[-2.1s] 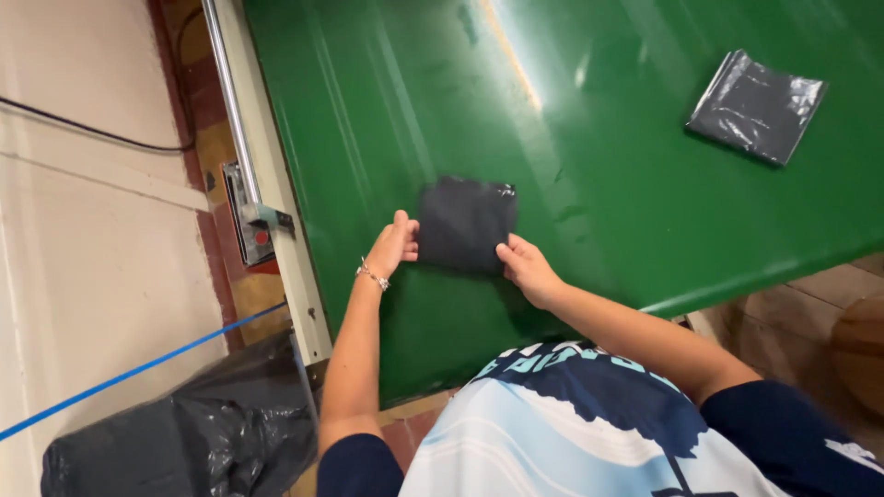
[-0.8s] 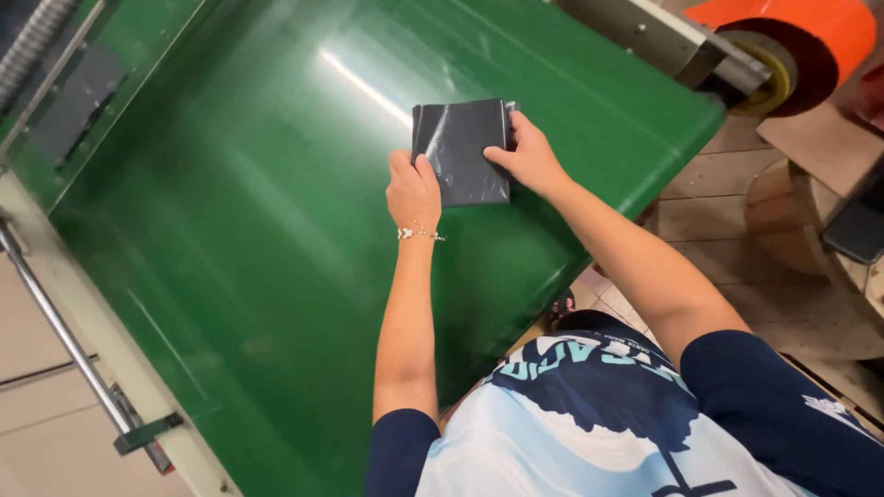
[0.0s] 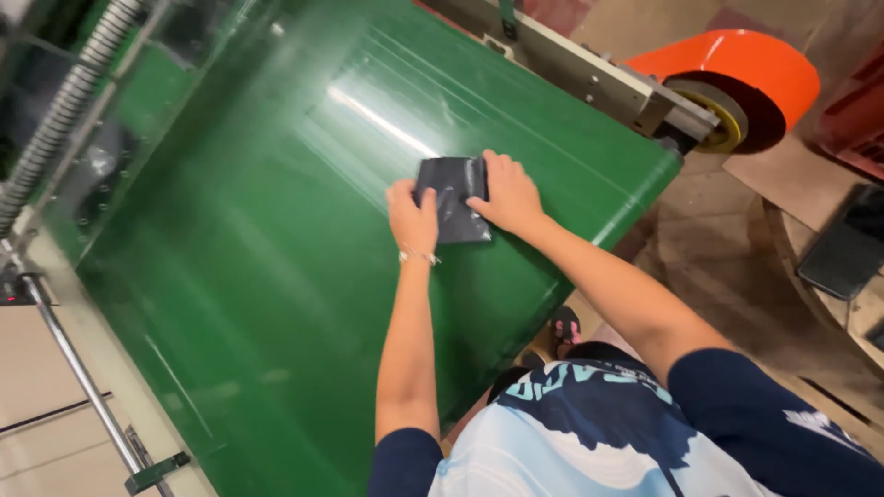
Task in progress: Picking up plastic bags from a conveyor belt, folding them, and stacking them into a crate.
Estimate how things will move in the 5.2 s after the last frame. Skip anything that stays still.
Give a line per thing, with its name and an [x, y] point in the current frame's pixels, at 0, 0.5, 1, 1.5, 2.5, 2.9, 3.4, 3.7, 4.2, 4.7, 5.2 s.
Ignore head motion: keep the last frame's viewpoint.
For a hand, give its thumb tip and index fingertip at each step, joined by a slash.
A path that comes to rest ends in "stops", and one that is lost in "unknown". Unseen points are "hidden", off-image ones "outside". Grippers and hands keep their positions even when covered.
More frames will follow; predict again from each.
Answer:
black plastic bag: [454, 199] [506, 371] [704, 388] outside outside outside outside outside outside outside outside
left hand: [430, 190]/[416, 187] [502, 348]/[484, 328] [640, 376]/[642, 362] outside outside outside outside outside outside [807, 335]/[799, 330] [855, 393]/[845, 387]
right hand: [472, 206]/[488, 157] [524, 344]/[514, 318] [750, 393]/[755, 376] outside outside outside outside outside outside outside outside

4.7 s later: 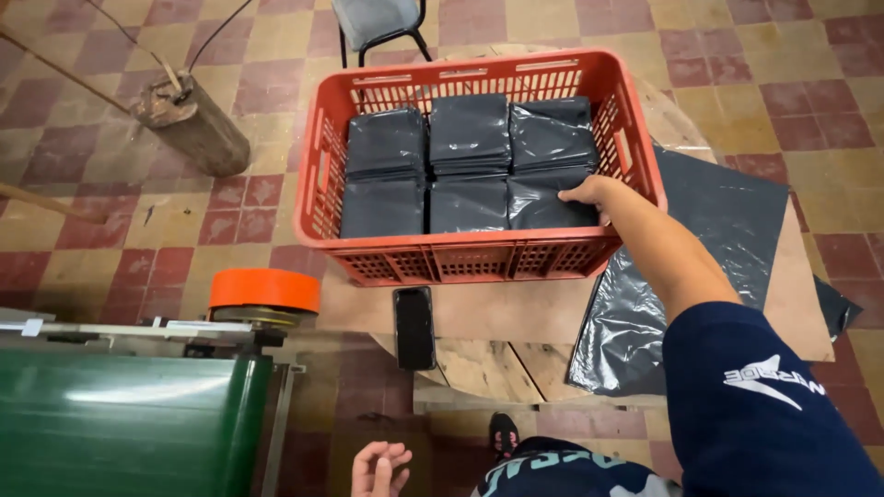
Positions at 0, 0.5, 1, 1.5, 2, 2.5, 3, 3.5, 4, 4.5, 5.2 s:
black plastic bag: [551, 202] [536, 235] hidden hidden hidden hidden hidden hidden hidden hidden hidden
left hand: [381, 454]/[388, 446] outside outside outside outside outside outside outside outside outside outside
right hand: [554, 196]/[588, 193] [484, 255]/[488, 237] outside outside [240, 433]/[279, 401] [176, 457]/[167, 466] [11, 485]/[36, 473] [46, 484]/[43, 462] outside outside outside

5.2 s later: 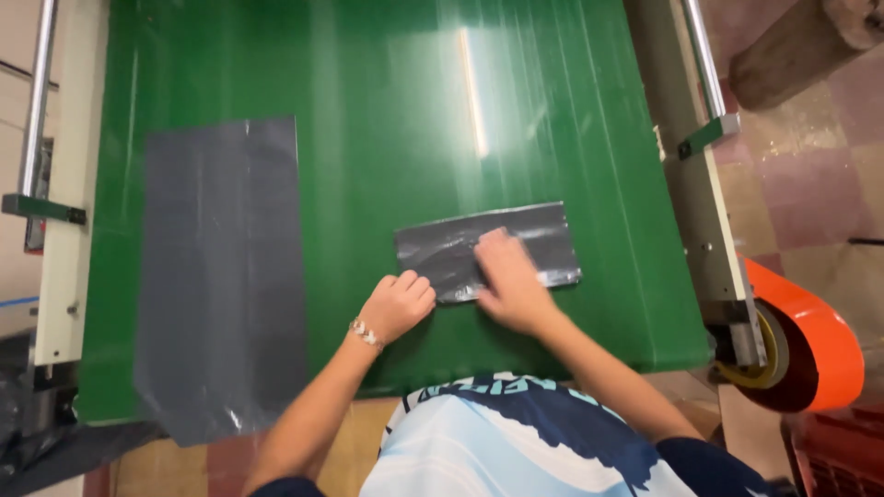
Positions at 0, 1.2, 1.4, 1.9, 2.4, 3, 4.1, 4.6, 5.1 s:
black plastic bag: [486, 253] [511, 262] stops
black plastic bag: [221, 276] [221, 276] [221, 276] [228, 279] [203, 284] [181, 239] [262, 200] [230, 224] [227, 231]
left hand: [435, 301]/[422, 301] [369, 318]/[360, 331] [227, 381]/[229, 390] [172, 398]/[197, 391] [146, 415]/[150, 417] outside/[59, 276] [170, 176]/[132, 147] [73, 160]/[166, 179] [164, 275]/[147, 254]
right hand: [476, 289]/[474, 245] [505, 325]/[506, 318] [370, 384]/[346, 365] [321, 409]/[257, 396] [287, 404]/[241, 397] [229, 263]/[227, 256] [286, 135]/[294, 110] [236, 182]/[240, 181] [282, 257]/[264, 248]

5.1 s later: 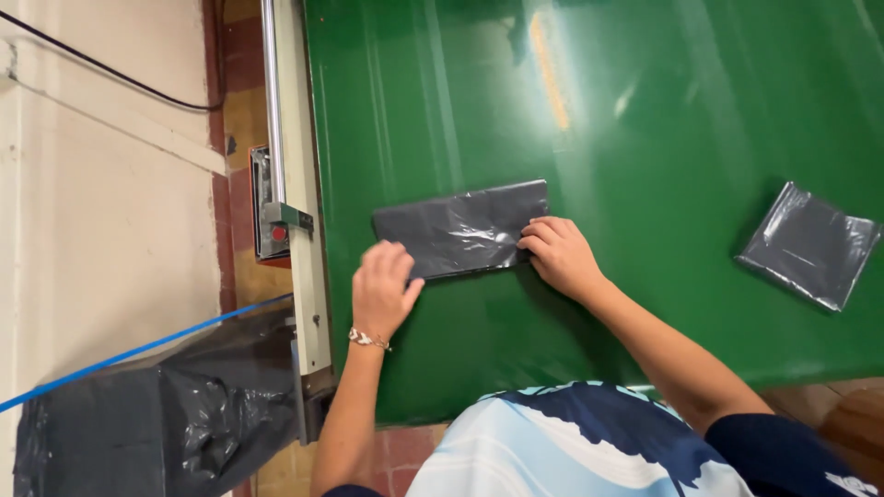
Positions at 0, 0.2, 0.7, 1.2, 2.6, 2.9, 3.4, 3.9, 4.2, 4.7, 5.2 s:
black plastic bag: [463, 231] [460, 228] [505, 247] [496, 246] [733, 229] [764, 246] [762, 340] outside outside outside outside
left hand: [419, 280]/[410, 259] [414, 275]/[411, 276] [452, 229]/[474, 271] [483, 240]/[465, 240] [760, 214]/[735, 196] [803, 237]/[797, 217] [855, 342]/[879, 317] [783, 407]/[795, 386] [854, 474]/[861, 463] outside outside
right hand: [534, 255]/[523, 246] [518, 260]/[508, 241] [521, 303]/[513, 305] [520, 261]/[514, 255] [856, 255]/[882, 229] [866, 256]/outside [879, 366]/[868, 331] outside outside outside outside

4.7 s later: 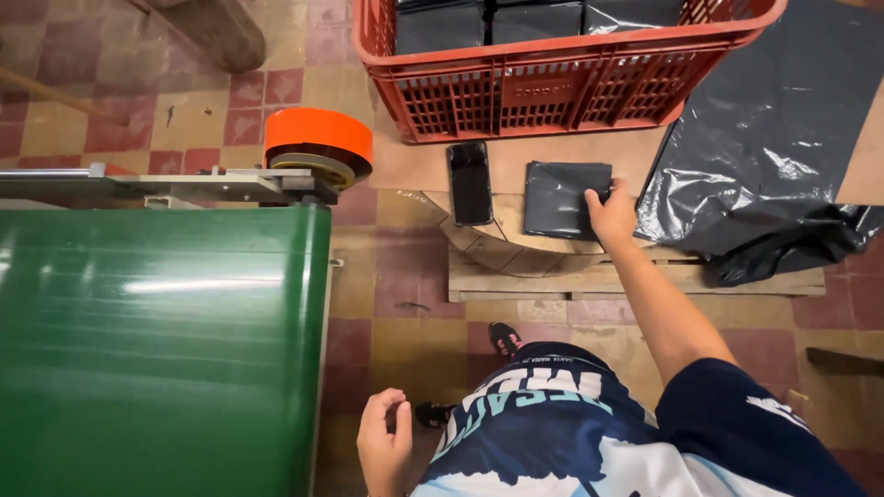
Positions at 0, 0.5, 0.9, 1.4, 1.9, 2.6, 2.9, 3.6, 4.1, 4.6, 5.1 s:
black plastic bag: [566, 200] [566, 198] [564, 196] hidden hidden hidden hidden [535, 217] stops
black plastic bag: outside outside outside outside outside outside outside outside [155, 378] [167, 373] [178, 368]
left hand: [400, 407]/[403, 397] [418, 402]/[419, 394] [412, 421]/[411, 416] outside outside outside outside outside/[160, 493] [225, 374]/[184, 372] [258, 381]/[265, 371] [262, 364]/[239, 366]
right hand: [589, 190]/[612, 179] [518, 224]/[527, 174] [520, 227]/[523, 176] [433, 321]/[420, 298] outside outside/[238, 490] outside/[227, 473] [252, 392]/[243, 369] [287, 309]/[278, 286] [302, 292]/[304, 284] [316, 292]/[322, 288]

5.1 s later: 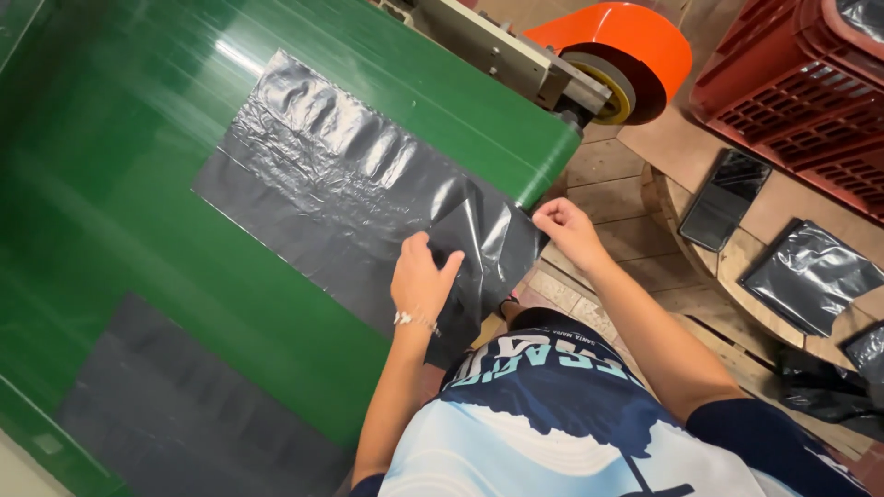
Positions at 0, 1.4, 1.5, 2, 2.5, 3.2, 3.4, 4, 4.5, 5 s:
black plastic bag: [370, 207] [352, 187] [338, 171] [345, 172] [340, 169] [349, 178] [356, 180] [346, 188] stops
left hand: [458, 255]/[427, 241] [294, 268]/[350, 244] [239, 269]/[306, 232] [264, 193]/[237, 193] [258, 206]/[231, 183] [217, 190]/[197, 199] [242, 187]/[238, 189] [243, 237]/[262, 218] [328, 188]/[288, 172] [334, 254]/[295, 236]
right hand: [535, 215]/[538, 212] [400, 203]/[409, 218] [354, 167]/[361, 177] [266, 69]/[266, 62] [288, 64]/[275, 57] [292, 95]/[277, 72] [291, 98]/[285, 80] [377, 143]/[361, 145] [291, 206]/[268, 177] [339, 146]/[319, 98]

